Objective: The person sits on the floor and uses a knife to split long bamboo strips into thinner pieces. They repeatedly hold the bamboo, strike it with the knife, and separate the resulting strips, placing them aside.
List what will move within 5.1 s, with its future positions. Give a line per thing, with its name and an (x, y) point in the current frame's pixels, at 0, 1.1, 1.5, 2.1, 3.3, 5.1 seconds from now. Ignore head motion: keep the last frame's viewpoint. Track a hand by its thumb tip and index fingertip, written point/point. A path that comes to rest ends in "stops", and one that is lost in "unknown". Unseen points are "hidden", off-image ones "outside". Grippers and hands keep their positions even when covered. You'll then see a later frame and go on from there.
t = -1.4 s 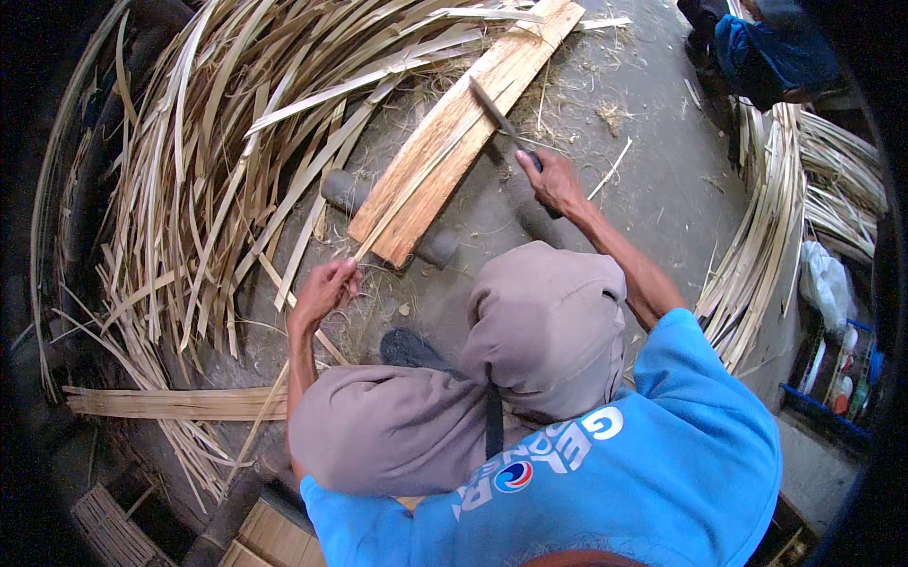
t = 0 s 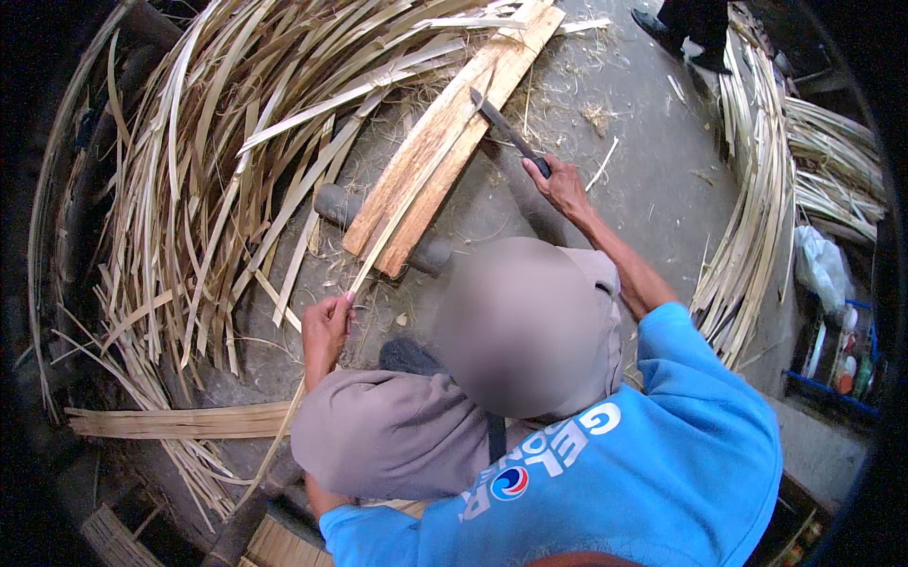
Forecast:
black-handled knife: (511, 133) (478, 162) (567, 120) (495, 135) (492, 147) (482, 134)
thin bamboo strip: (357, 283) (353, 282) (349, 287) (358, 277) (356, 290) (339, 292)
right hand: (516, 171)/(531, 174) (516, 175)/(532, 177) (556, 138)/(565, 157) (511, 166)/(525, 170) (507, 181)/(518, 185) (505, 167)/(524, 171)

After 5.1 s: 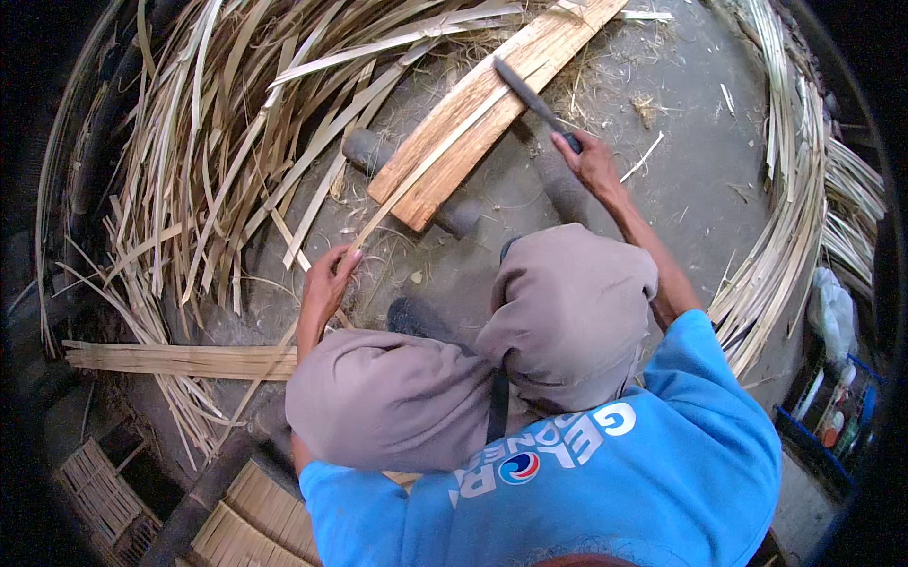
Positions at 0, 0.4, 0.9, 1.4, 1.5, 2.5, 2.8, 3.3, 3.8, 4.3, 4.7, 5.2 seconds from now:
black-handled knife: (536, 103) (431, 219) (506, 136) (477, 161) (457, 177) (551, 111) (563, 103) (574, 94) (517, 132) (576, 93) (562, 90) (562, 90)
thin bamboo strip: (362, 238) (390, 221) (367, 250) (368, 226) (369, 225) (361, 230) (359, 232) (351, 234) (357, 238) (354, 212) (326, 170) (229, 175)
left hand: (357, 247)/(358, 259) (384, 226)/(380, 238) (354, 265)/(352, 275) (362, 247)/(357, 223) (361, 246)/(357, 223) (347, 247)/(348, 230) (345, 251)/(348, 232) (342, 251)/(341, 247) (342, 257)/(341, 253) (336, 232)/(334, 226) (306, 187)/(317, 203) (145, 256)/(176, 245)
right hand: (555, 141)/(572, 150) (477, 240)/(494, 226) (536, 169)/(547, 161) (500, 197)/(516, 200) (497, 207)/(513, 208) (564, 149)/(579, 160) (567, 146)/(584, 156) (576, 129)/(586, 145) (550, 165)/(567, 163) (569, 103)/(587, 93) (402, 96)/(425, 71) (393, 12)/outside

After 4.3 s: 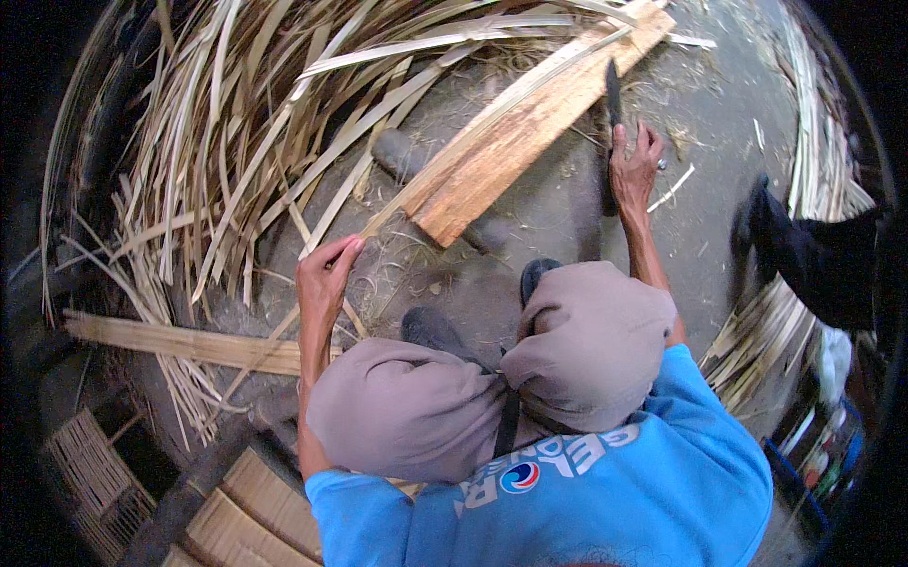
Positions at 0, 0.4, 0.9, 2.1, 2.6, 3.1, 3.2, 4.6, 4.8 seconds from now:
thin bamboo strip: (376, 224) (351, 182) (247, 200) (325, 280) (257, 220) (73, 370) (79, 384) hidden hidden
left hand: (356, 245)/(354, 236) (328, 199)/(338, 215) (154, 280)/(188, 267) (323, 265)/(367, 268) (219, 174)/(265, 142) (316, 339)/(281, 265) (309, 322)/(293, 267) (339, 352)/(329, 350) (387, 367)/(383, 367)
right hand: (607, 129)/(625, 120) (439, 111)/(465, 84) (445, 22)/outside (549, 73)/(584, 79) (608, 5)/(628, 39) (157, 309)/(176, 307) (148, 333)/(163, 326) (291, 302)/(309, 307) (292, 305)/(306, 305)

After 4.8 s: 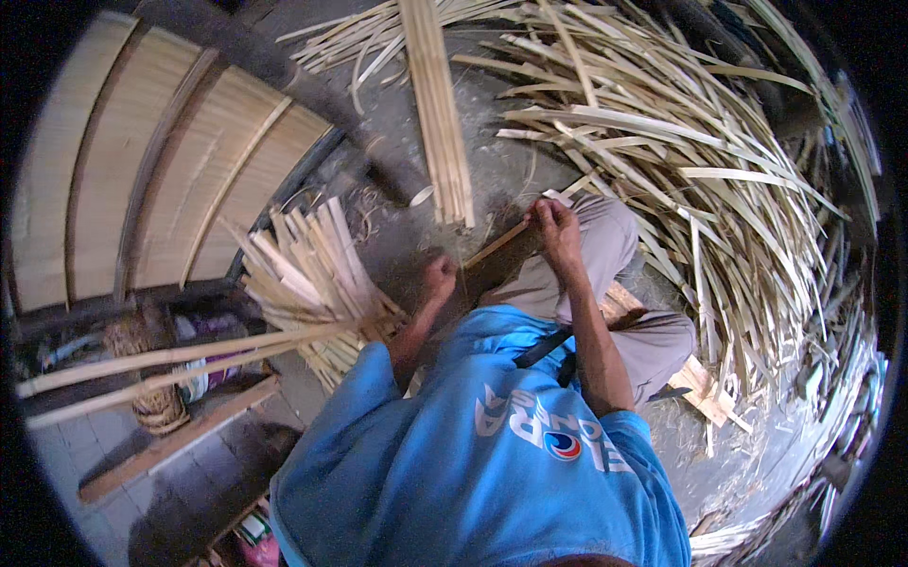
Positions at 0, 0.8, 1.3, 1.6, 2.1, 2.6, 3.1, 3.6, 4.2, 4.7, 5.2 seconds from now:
pair of long bamboo strips: (199, 360) (187, 362) (193, 341) (219, 276) (856, 192) (755, 374) (728, 367) (728, 381) (656, 349) (663, 356) (654, 356)
left hand: (451, 260)/(446, 254) (203, 347)/(203, 389) (198, 331)/(207, 318) (235, 253)/(250, 239) (745, 202)/(733, 177) (679, 332)/(687, 316) (623, 336)/(617, 317) (608, 326)/(598, 317) (631, 322)/(621, 320) (630, 328)/(625, 319) (626, 337)/(622, 326)
right hand: (538, 204)/(533, 211) (530, 207)/(518, 211) (526, 202)/(513, 203) (507, 200)/(497, 205) (873, 324)/(866, 211) (738, 356)/(727, 317) (706, 350)/(701, 326) (721, 374)/(717, 349) (681, 364)/(676, 360) (680, 382)/(676, 369) (678, 362)/(671, 360)

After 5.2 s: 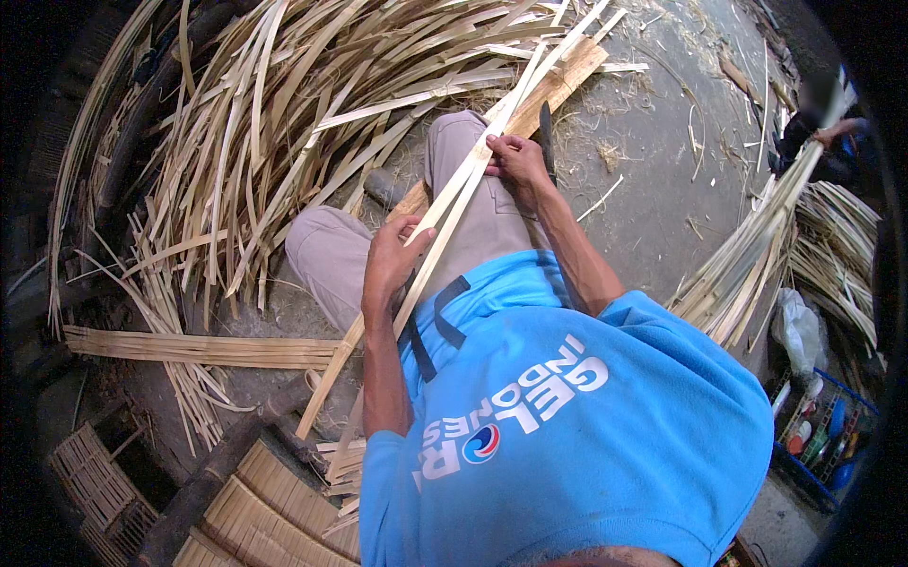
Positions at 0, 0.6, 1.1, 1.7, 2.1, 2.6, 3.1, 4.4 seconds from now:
pair of long bamboo strips: (454, 196) (477, 172) (486, 165) (471, 174) (416, 201) (447, 183) (441, 241) (438, 241)
left hand: (431, 230)/(425, 226) (442, 233)/(427, 226) (446, 253)/(427, 232) (432, 245)/(418, 225) (401, 234)/(393, 219) (364, 286)/(352, 276) (359, 340)/(347, 331) (359, 341)/(344, 333)
right hand: (490, 137)/(488, 146) (503, 138)/(501, 144) (506, 136)/(505, 146) (510, 127)/(504, 143) (495, 109)/(485, 110) (473, 153)/(466, 157) (485, 233)/(491, 243) (455, 146)/(444, 145)

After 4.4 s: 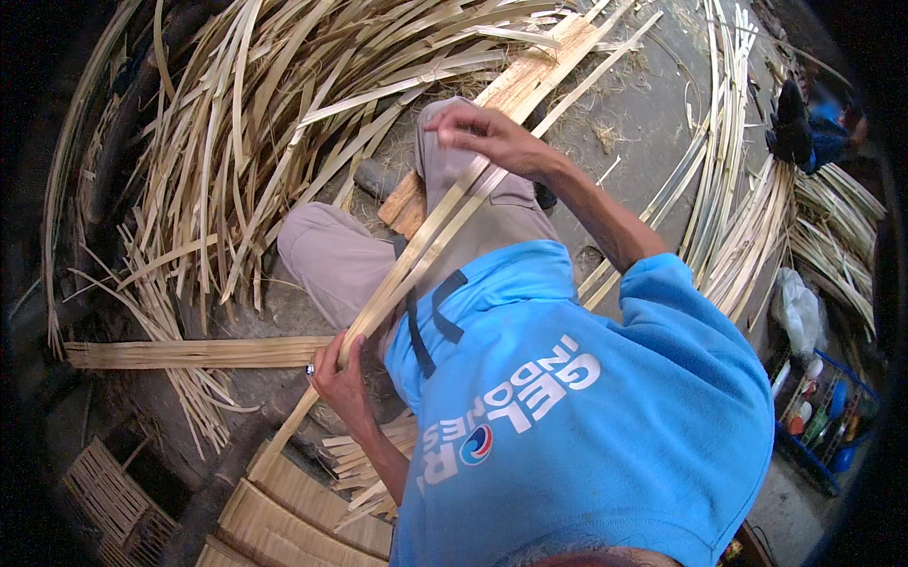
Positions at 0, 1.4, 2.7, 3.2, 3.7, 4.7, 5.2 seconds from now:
pair of long bamboo strips: (433, 234) (433, 213) (411, 195) (386, 238) (389, 191) (385, 187) (399, 180)
left hand: (358, 341)/(342, 334) (353, 315)/(340, 312) (375, 262)/(360, 250) (405, 233)/(379, 215) (365, 301)/(363, 292) (465, 276)/(465, 276) (282, 334)/(282, 317)
right hand: (445, 137)/(434, 135) (505, 145)/(506, 150) (458, 158)/(461, 147) (400, 203)/(402, 199) (401, 142)/(413, 144) (382, 152)/(399, 154) (420, 133)/(426, 128)

